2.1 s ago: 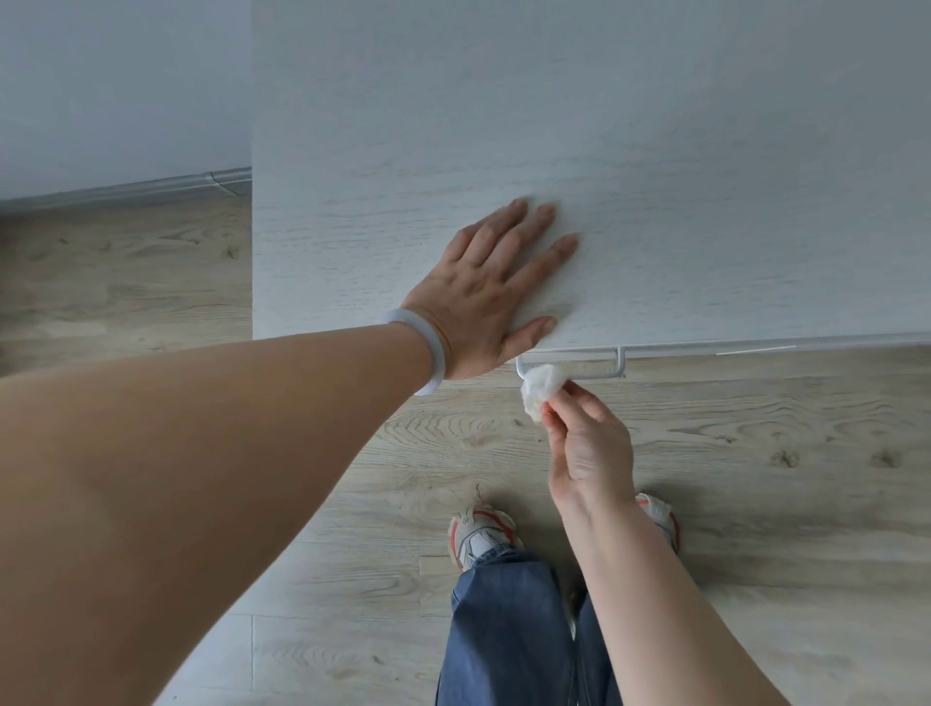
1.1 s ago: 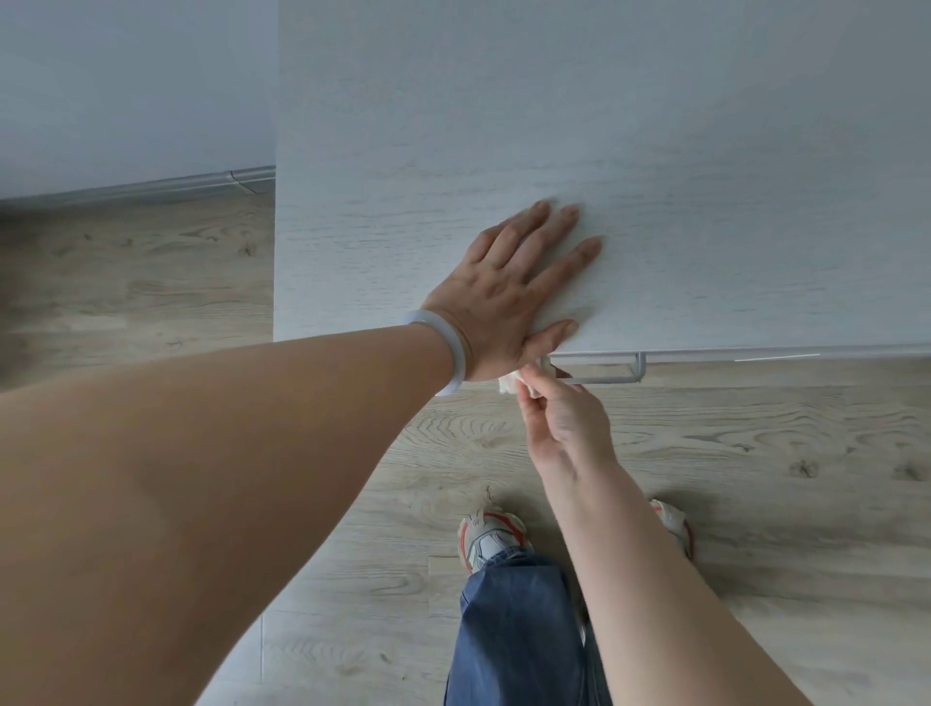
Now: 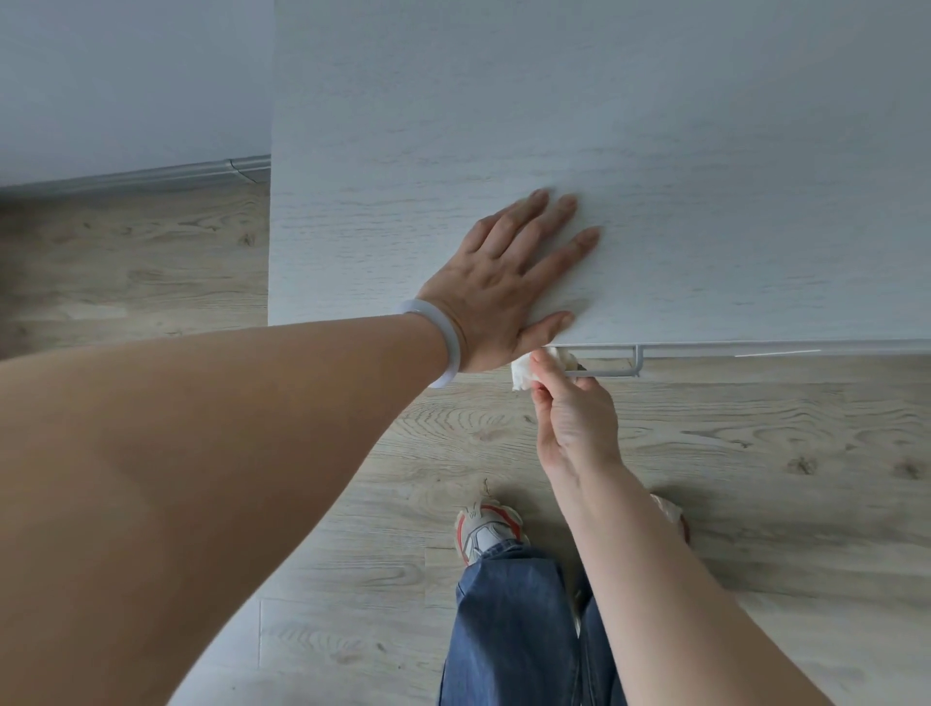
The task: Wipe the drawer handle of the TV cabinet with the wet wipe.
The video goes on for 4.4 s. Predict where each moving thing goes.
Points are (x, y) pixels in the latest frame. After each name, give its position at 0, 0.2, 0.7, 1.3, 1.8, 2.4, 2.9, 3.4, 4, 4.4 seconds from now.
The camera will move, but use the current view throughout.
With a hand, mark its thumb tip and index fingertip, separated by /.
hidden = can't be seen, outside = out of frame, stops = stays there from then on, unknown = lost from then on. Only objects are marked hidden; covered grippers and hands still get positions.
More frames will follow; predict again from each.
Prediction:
white wet wipe: (527, 370) (579, 368) (561, 369) (537, 370) (629, 366) (655, 359) (643, 371) (542, 383) (578, 372) (541, 370)
right hand: (531, 353)/(544, 352) (591, 356)/(603, 358) (570, 361)/(584, 358) (538, 362)/(554, 357) (635, 355)/(654, 367) (646, 351)/(653, 376) (638, 361)/(639, 384) (552, 372)/(556, 382) (587, 366)/(592, 371) (523, 351)/(536, 355)

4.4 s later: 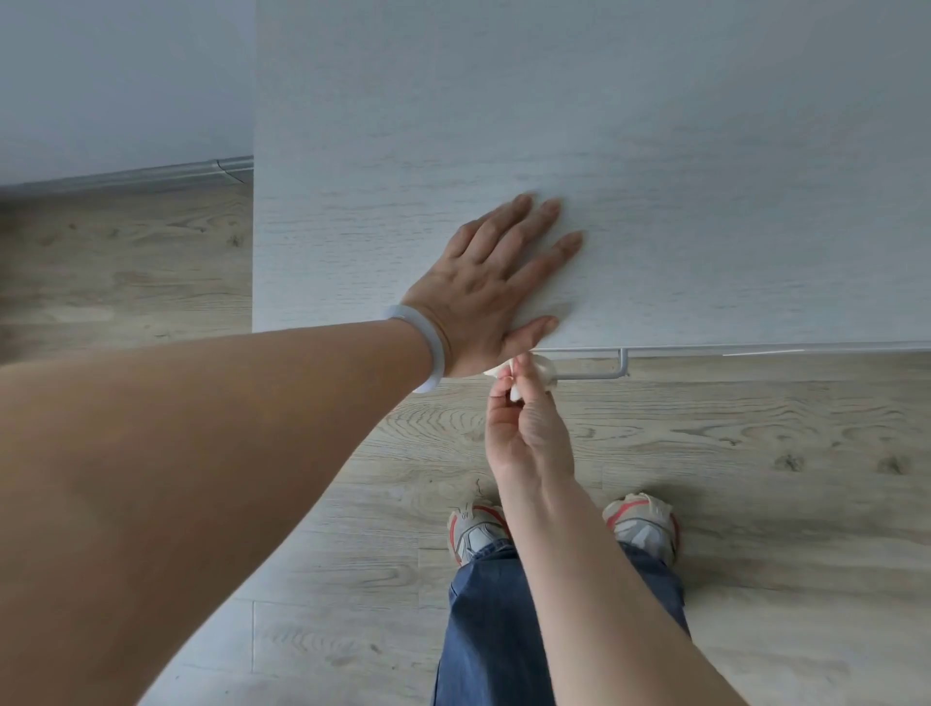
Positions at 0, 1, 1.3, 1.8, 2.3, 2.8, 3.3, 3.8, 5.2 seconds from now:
white wet wipe: (527, 373) (628, 364) (623, 367) (656, 371) (615, 370) (611, 367) (528, 367) (482, 413) (610, 376)
right hand: (508, 354)/(521, 358) (637, 356)/(634, 358) (620, 371)/(628, 372) (659, 379)/(672, 363) (621, 372)/(624, 372) (613, 368)/(616, 368) (537, 374)/(538, 376) (504, 400)/(506, 402) (622, 374)/(626, 361)

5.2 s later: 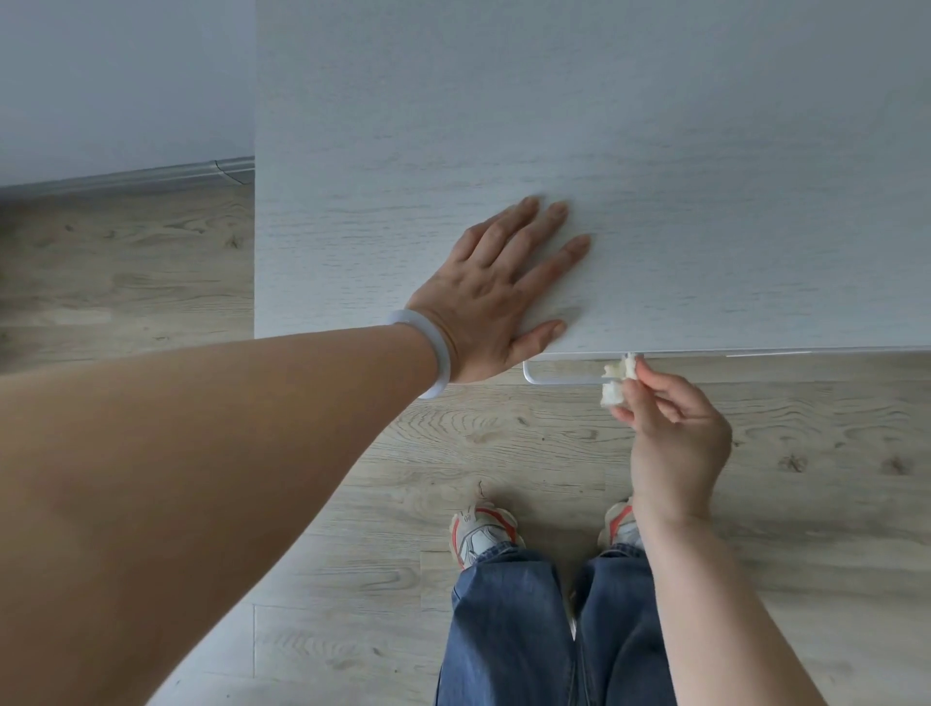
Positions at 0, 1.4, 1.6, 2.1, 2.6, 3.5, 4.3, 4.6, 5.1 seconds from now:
white wet wipe: (617, 381) (603, 391) (531, 393) (591, 394) (550, 395) (541, 394) (599, 374) (549, 428) (546, 380)
right hand: (630, 379)/(633, 366) (620, 366)/(623, 359) (553, 374)/(546, 368) (609, 371)/(607, 365) (573, 373)/(567, 375) (559, 376)/(556, 366) (598, 376)/(606, 369) (561, 442)/(560, 422) (531, 398)/(549, 366)

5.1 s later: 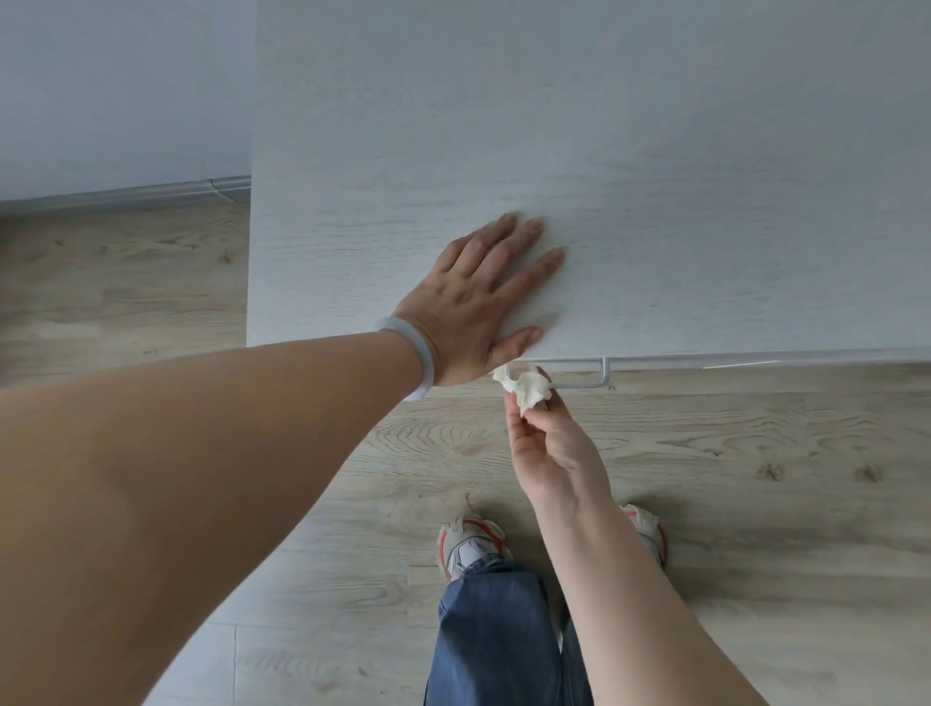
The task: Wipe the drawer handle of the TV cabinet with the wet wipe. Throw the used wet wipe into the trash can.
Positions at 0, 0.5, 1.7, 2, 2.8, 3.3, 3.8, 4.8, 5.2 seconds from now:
white wet wipe: (527, 386) (593, 379) (860, 457) hidden hidden hidden hidden hidden hidden
left hand: (536, 323)/(548, 244) (535, 323)/(547, 244) (658, 459)/(628, 396) unknown
right hand: (512, 403)/(529, 372) (597, 410)/(599, 365) (871, 535)/(834, 451) unknown

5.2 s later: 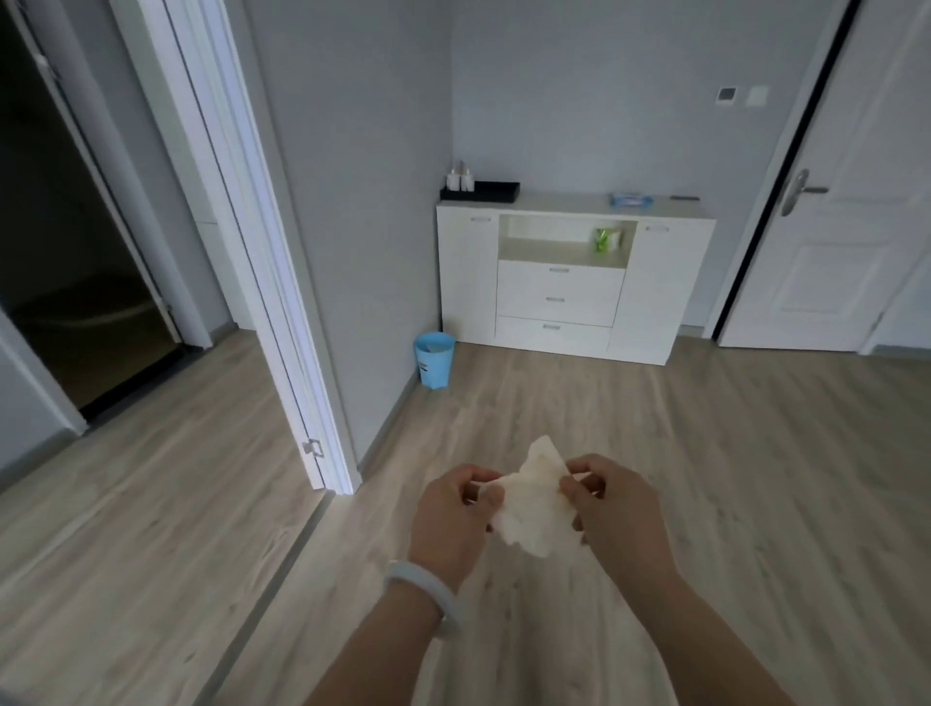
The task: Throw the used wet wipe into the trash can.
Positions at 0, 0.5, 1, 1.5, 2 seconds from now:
white wet wipe: (534, 499) (561, 319) (502, 262) (483, 243) (465, 251)
left hand: (497, 488)/(507, 488) (546, 309)/(548, 311) (498, 264)/(498, 268) (483, 243)/(480, 244) (462, 251)/(459, 250)
right hand: (563, 485)/(553, 479) (569, 308)/(564, 306) (511, 262)/(509, 261) (487, 246)/(488, 246) (471, 253)/(470, 251)

